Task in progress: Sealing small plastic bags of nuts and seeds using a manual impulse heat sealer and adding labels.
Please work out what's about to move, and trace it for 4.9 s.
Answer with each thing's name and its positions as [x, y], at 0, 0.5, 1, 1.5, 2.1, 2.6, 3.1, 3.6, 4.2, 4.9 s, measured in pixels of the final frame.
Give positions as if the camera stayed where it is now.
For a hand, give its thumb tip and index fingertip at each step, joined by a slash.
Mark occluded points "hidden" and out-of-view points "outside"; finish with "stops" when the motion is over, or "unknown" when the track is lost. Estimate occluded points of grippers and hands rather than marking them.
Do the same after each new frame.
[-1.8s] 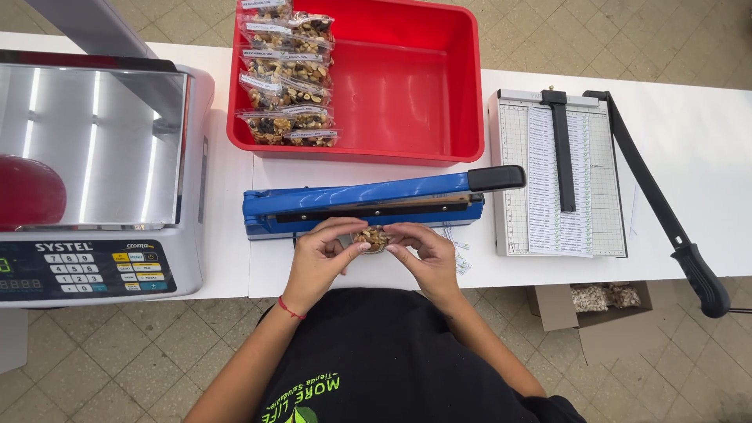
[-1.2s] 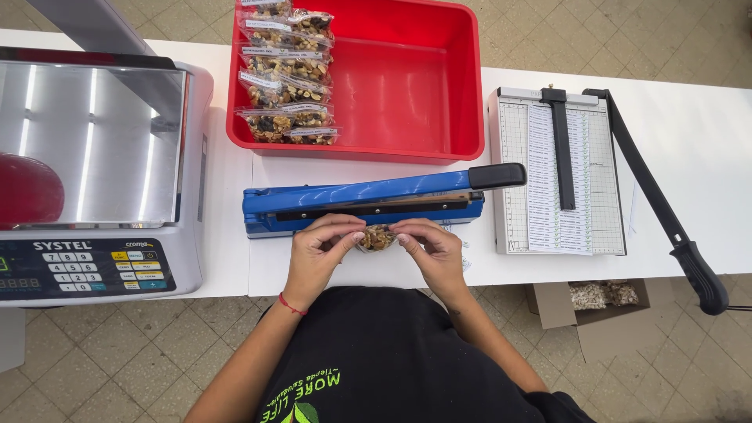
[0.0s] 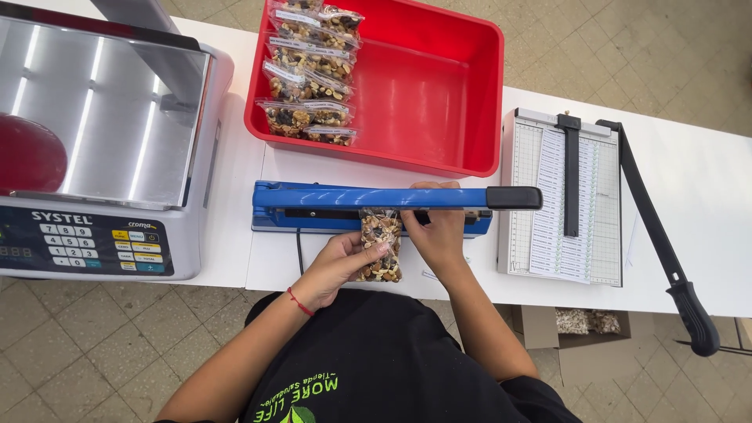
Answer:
small clear bag of mixed nuts: [380, 244] [381, 244] [382, 248] [391, 247] [388, 244] [397, 243] [399, 244] [401, 243] [400, 242] [399, 234]
blue heat sealer lever arm: [397, 199] [397, 199] [397, 199] [397, 199] [397, 199] [397, 199] [397, 199] [398, 197] [384, 203] [377, 205]
left hand: [391, 243]/[391, 245] [391, 238]/[391, 238] [382, 240]/[376, 236] [376, 249]/[401, 227] [374, 244]/[402, 223] [384, 244]/[408, 223] [383, 253]/[407, 229] [381, 246]/[406, 226] [378, 246]/[407, 225] [396, 257]/[411, 241]
right hand: [402, 199]/[406, 191] [395, 217]/[388, 205] [399, 256]/[365, 207] [402, 252]/[369, 197] [400, 207]/[403, 167] [413, 204]/[424, 171] [415, 204]/[427, 175] [549, 170]/[510, 164] [473, 191]/[467, 196] [469, 200]/[461, 201]

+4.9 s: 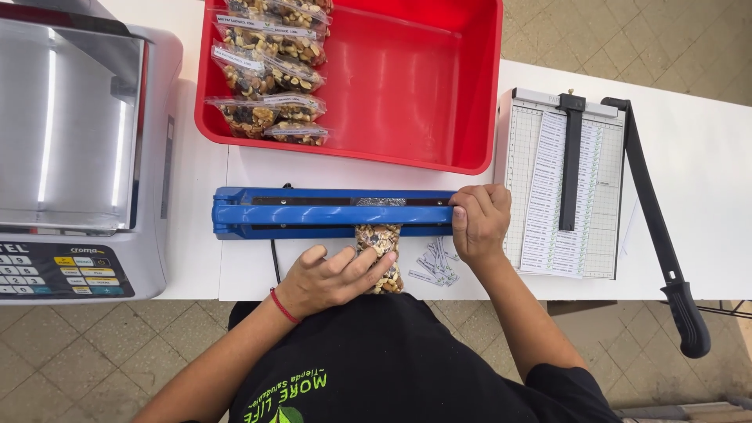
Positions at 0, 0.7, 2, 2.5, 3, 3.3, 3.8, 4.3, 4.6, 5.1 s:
blue heat sealer lever arm: [356, 215] [356, 215] [376, 214] stops
right hand: [457, 209]/[449, 206] [459, 209]/[451, 206] [409, 259]/[392, 212] [417, 280]/[381, 219] [402, 269]/[356, 223] [391, 241]/[357, 200] [378, 215]/[385, 171] [401, 207]/[409, 176] [394, 208]/[399, 184] [400, 212]/[406, 186]

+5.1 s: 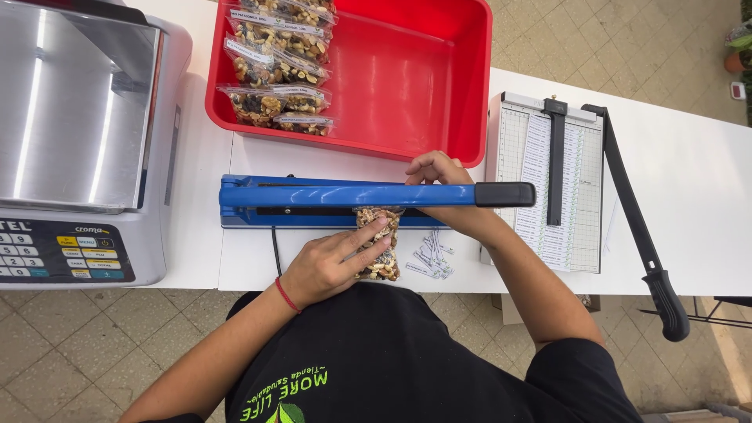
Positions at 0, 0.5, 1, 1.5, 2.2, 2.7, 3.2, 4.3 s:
small clear bag of mixed nuts: [377, 243] [375, 243] [375, 270] [390, 255] [394, 247] [387, 248] [384, 252] [386, 257]
small white paper label strip: hidden hidden hidden [443, 263] [454, 258] [435, 257] [402, 256] [400, 245]
left hand: [373, 262]/[390, 243] [375, 269]/[394, 258] [361, 280]/[377, 253] [386, 267]/[395, 237] [386, 235]/[387, 236] [382, 239]/[388, 239] [379, 242]/[385, 240] [380, 244]/[381, 250]
right hand: [402, 198]/[407, 173] [383, 264]/[390, 215] [377, 283]/[390, 248] [441, 265]/[449, 263] [453, 259]/[455, 262] [433, 259]/[436, 250] [405, 257]/[401, 259] [407, 242]/[403, 240]

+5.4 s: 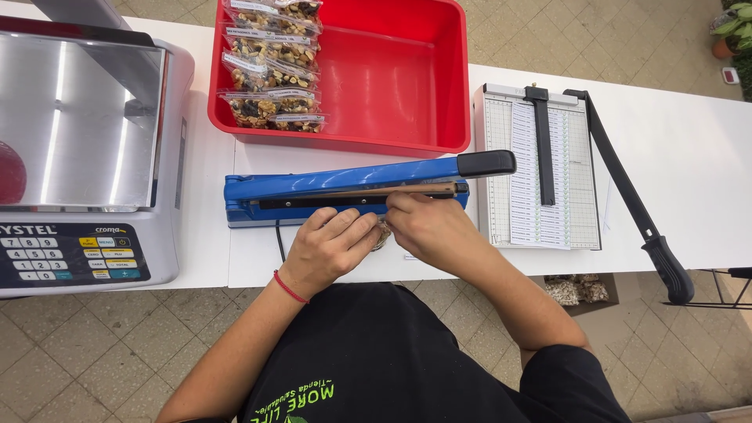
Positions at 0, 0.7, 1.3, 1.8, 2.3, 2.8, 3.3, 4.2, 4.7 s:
small clear bag of mixed nuts: [380, 236] [375, 239] [373, 239] [371, 236] [367, 262] [368, 240] [365, 238] stops
small white paper label strip: [384, 223] [380, 220] [380, 225] [376, 222] [361, 248] [358, 202] stops
left hand: [374, 229]/[376, 231] [370, 231]/[378, 227] [369, 227]/[376, 223] [363, 221]/[372, 213] [369, 264]/[376, 228] [363, 199]/[369, 217] [349, 195]/[369, 216] [356, 193]/[377, 222] [351, 193]/[374, 221]
right hand: [396, 225]/[387, 219] [389, 230]/[384, 229] [391, 227]/[386, 226] [392, 222]/[389, 220] [378, 244]/[379, 243] [373, 189]/[383, 188] [377, 187]/[382, 182] [376, 188]/[382, 181] [525, 172]/[485, 154]

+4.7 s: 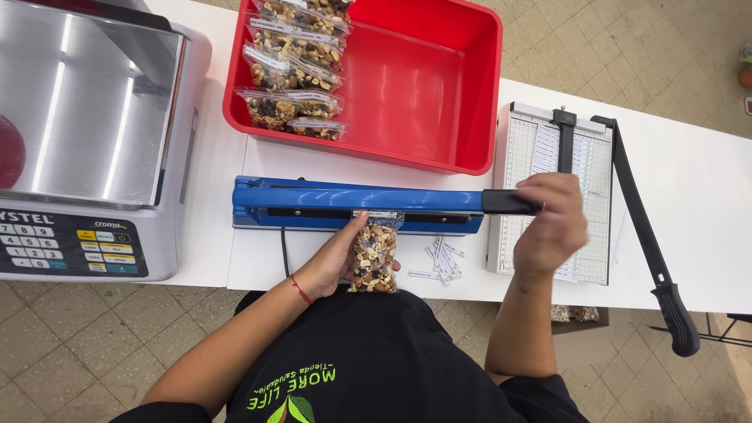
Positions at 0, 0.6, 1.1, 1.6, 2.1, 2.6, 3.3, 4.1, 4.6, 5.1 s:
blue heat sealer lever arm: [388, 200] [370, 202] [372, 201] [377, 201] [369, 201] [373, 200] [367, 203] [367, 205] [366, 206] [375, 203]
left hand: [369, 210]/[387, 237] [377, 220]/[386, 239] [376, 213]/[379, 233] [371, 213]/[376, 230] [371, 214]/[380, 233] [380, 213]/[381, 221] [377, 213]/[379, 232] [399, 238]/[397, 251] [392, 245]/[388, 248] [399, 241]/[386, 246]
right hand: [561, 221]/[517, 190] [459, 195]/[454, 199] [463, 194]/[458, 198] [467, 192]/[463, 197] [460, 194]/[453, 199] [463, 192]/[458, 198] [460, 194]/[452, 198] [456, 204]/[449, 204] [456, 202]/[448, 203] [465, 200]/[459, 193]

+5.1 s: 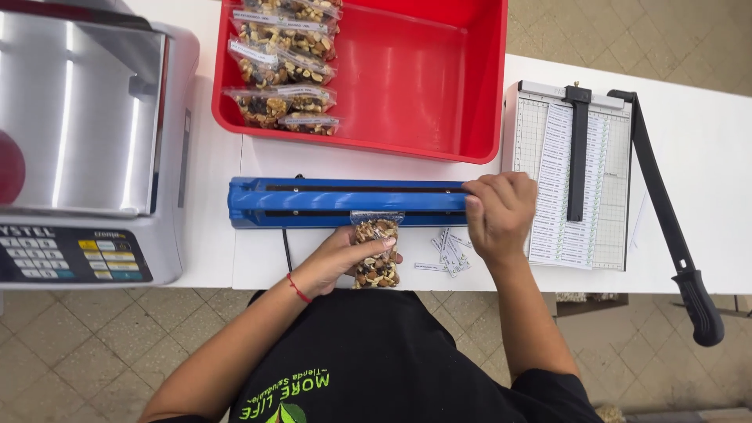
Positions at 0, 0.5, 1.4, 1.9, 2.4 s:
left hand: [401, 243]/[390, 245] [413, 246]/[388, 244] [393, 239]/[382, 240] [387, 235]/[379, 240] [400, 237]/[389, 240]
right hand: [469, 197]/[464, 188] [425, 261]/[419, 216] [379, 275]/[356, 203] [377, 279]/[357, 196] [460, 261]/[456, 254]

